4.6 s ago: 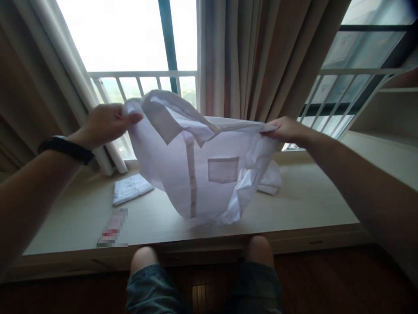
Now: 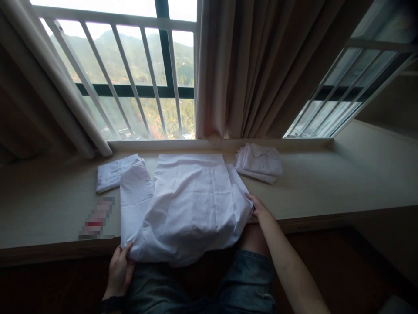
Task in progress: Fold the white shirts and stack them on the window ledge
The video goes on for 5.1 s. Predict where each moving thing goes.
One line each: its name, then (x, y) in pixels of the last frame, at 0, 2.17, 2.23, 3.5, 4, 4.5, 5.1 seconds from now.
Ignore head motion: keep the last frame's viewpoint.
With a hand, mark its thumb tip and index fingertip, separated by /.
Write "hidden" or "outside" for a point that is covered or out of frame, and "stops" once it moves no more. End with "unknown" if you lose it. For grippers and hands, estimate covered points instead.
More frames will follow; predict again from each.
left hand: (133, 242)/(132, 241) (183, 209)/(185, 199) (183, 209)/(186, 199) (185, 212)/(186, 202) (182, 213)/(184, 202) stops
right hand: (244, 194)/(241, 194) (322, 248)/(319, 243) (324, 251)/(322, 246) (273, 147)/(270, 153) (190, 145)/(190, 151) (181, 155)/(182, 155) (228, 193)/(229, 195)

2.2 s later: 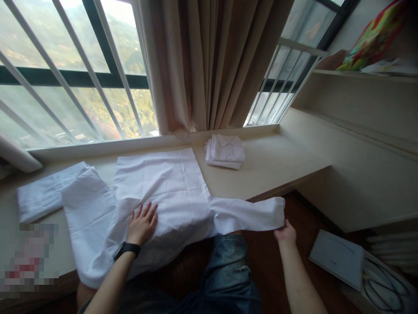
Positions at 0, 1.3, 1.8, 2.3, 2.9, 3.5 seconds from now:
white long-sleeved shirt: (163, 205) (156, 210) (153, 208) (155, 210) (159, 209) (160, 208)
right hand: (280, 217)/(279, 213) (230, 137)/(229, 143) (151, 145)/(153, 151) (144, 157)/(145, 156) (200, 188)/(202, 189) (204, 194)/(206, 196)

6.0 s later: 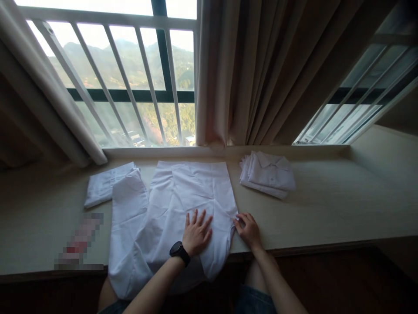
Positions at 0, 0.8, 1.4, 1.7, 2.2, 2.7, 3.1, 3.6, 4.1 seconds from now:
white long-sleeved shirt: (186, 222) (182, 228) (172, 227) (172, 226) (174, 224) (174, 228) (174, 224) (173, 229) (172, 224)
left hand: (209, 231)/(213, 217) (203, 234)/(205, 223) (197, 227)/(196, 218) (199, 228)/(199, 223) (200, 227)/(200, 226) (200, 227)/(200, 226) (202, 228)/(200, 226) (200, 219)/(200, 215) (198, 229)/(198, 224)
right hand: (235, 220)/(236, 217) (230, 211)/(231, 213) (199, 208)/(195, 207) (212, 239)/(215, 231) (217, 267)/(222, 261) (220, 272)/(226, 282) (208, 297)/(216, 300) (214, 293)/(214, 305) (206, 281)/(209, 268)

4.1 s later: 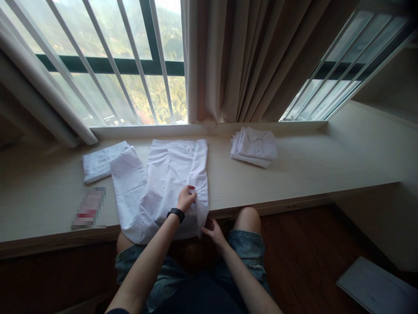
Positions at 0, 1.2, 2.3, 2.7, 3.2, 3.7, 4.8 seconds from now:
white long-sleeved shirt: (171, 190) (170, 191) (182, 190) (182, 186) (185, 188) (188, 193) (190, 190)
left hand: (194, 193)/(194, 189) (187, 195)/(187, 192) (194, 198)/(197, 188) (194, 198)/(196, 188) (165, 201)/(164, 193) (130, 218)/(123, 215) unknown
right hand: (202, 227)/(205, 220) (188, 186)/(191, 185) (200, 159)/(200, 154) (206, 151)/(203, 147) (204, 193)/(199, 185) (207, 193)/(203, 186) (207, 193)/(203, 185)

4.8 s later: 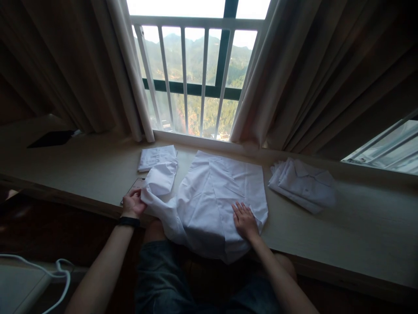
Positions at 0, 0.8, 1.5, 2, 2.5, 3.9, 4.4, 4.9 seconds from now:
right hand: (236, 215)/(233, 205) (236, 215)/(232, 205) (248, 196)/(242, 197) (258, 172)/(258, 170) unknown

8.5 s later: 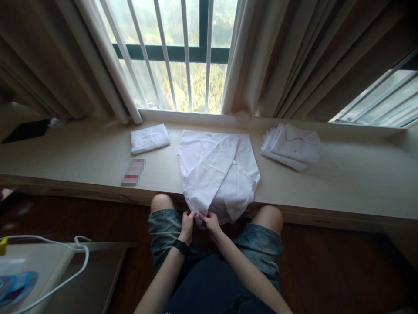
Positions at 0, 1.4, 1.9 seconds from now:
left hand: (197, 209)/(195, 210) (216, 185)/(219, 176) (217, 185)/(219, 175)

